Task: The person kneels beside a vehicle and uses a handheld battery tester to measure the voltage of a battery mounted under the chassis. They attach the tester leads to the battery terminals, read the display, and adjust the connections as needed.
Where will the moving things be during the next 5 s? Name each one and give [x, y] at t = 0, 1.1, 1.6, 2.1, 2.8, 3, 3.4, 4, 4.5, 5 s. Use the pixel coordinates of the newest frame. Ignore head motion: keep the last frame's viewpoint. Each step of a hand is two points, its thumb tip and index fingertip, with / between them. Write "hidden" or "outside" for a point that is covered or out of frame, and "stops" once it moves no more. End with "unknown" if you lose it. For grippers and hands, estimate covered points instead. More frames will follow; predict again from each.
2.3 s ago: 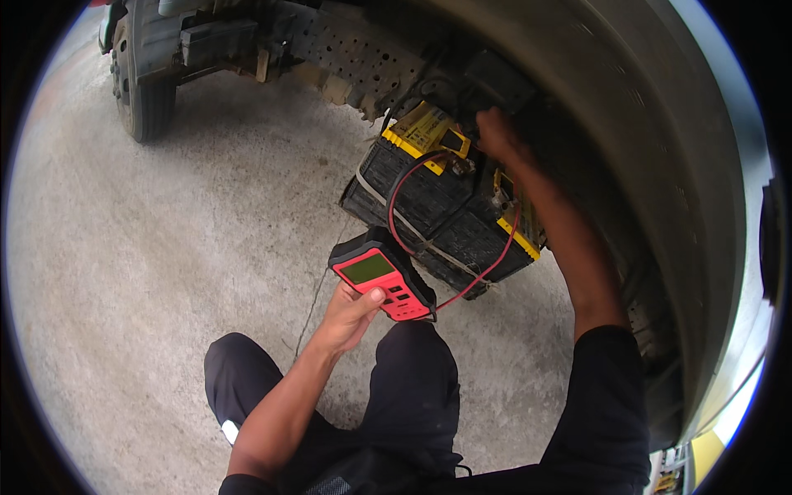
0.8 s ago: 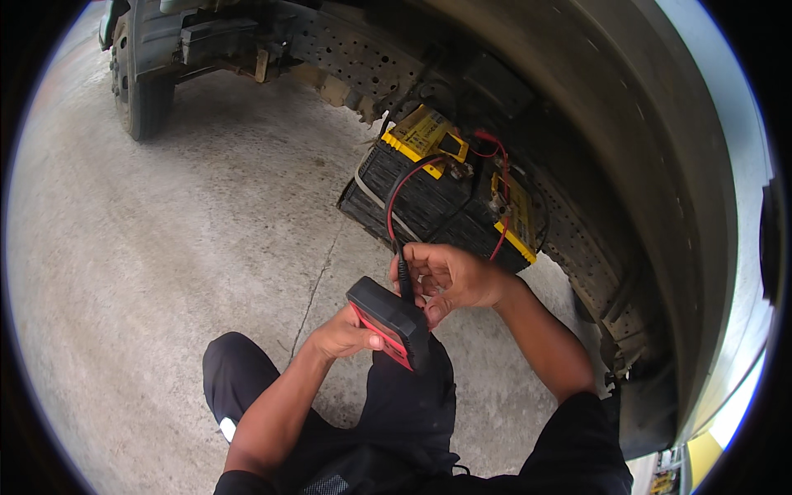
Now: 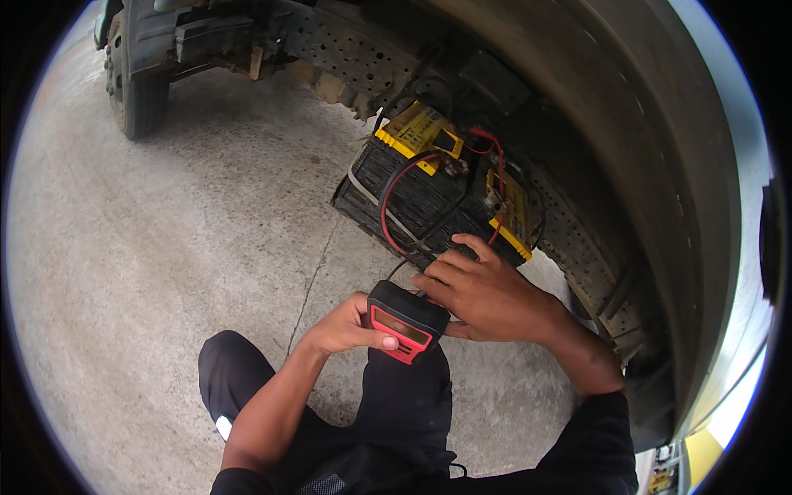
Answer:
red handheld battery tester: [405, 322] [372, 276] [378, 264] [382, 262] [380, 263] [370, 257] [361, 259] [357, 272] [351, 276] [350, 275]
black clamp with metal jaws: hidden [476, 205] [468, 180] [464, 180] stops
left hand: [397, 344]/[409, 321] [367, 287]/[391, 251] [375, 272]/[390, 253] [389, 282]/[380, 248] [383, 288]/[365, 241] [373, 284]/[351, 233] [358, 285]/[340, 235] [355, 293]/[338, 247] [350, 295]/[334, 254] [351, 295]/[334, 253]
right hand: [441, 329]/[421, 286] [482, 227]/[492, 199] [476, 193]/[484, 177] [466, 191]/[482, 171] [385, 279]/[398, 229] [380, 276]/[390, 218] [366, 281]/[380, 218] [358, 295]/[375, 228] stops

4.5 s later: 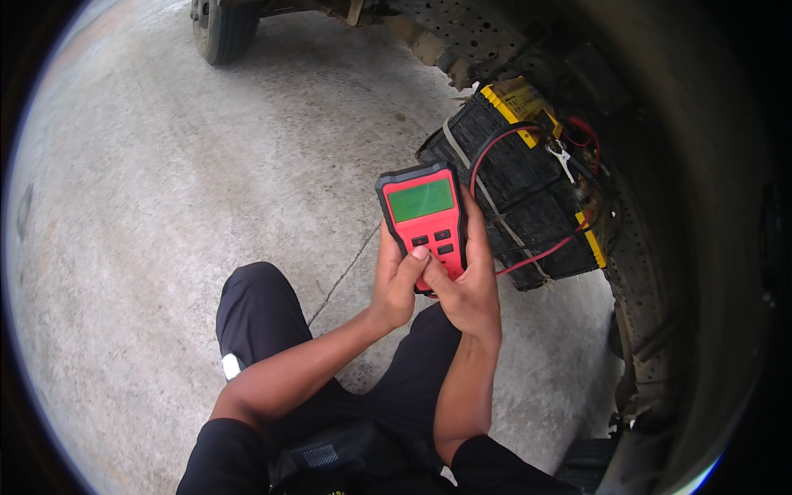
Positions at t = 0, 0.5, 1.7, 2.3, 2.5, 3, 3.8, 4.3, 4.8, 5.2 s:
red handheld battery tester: [426, 228] [425, 227] [443, 225] [444, 226] [446, 228] [442, 224] [434, 221] stops
black clamp with metal jaws: [562, 158] [562, 158] [562, 158] [552, 141] [552, 142] stops
left hand: [419, 248]/[411, 201] [420, 248]/[412, 201] [443, 249]/[436, 205] [447, 249]/[438, 202] [447, 250]/[437, 200] [444, 252]/[434, 200] [432, 251]/[421, 196] [430, 254]/[419, 197] [433, 252]/[421, 200] [434, 246]/[425, 199]
right hand: [424, 254]/[455, 186] [427, 253]/[458, 185] [561, 173]/[579, 170] [561, 163]/[566, 166] [548, 146]/[562, 160] [525, 212]/[546, 185] [437, 243]/[454, 187] [436, 245]/[455, 188] [454, 236]/[479, 187] [629, 138]/[626, 138]

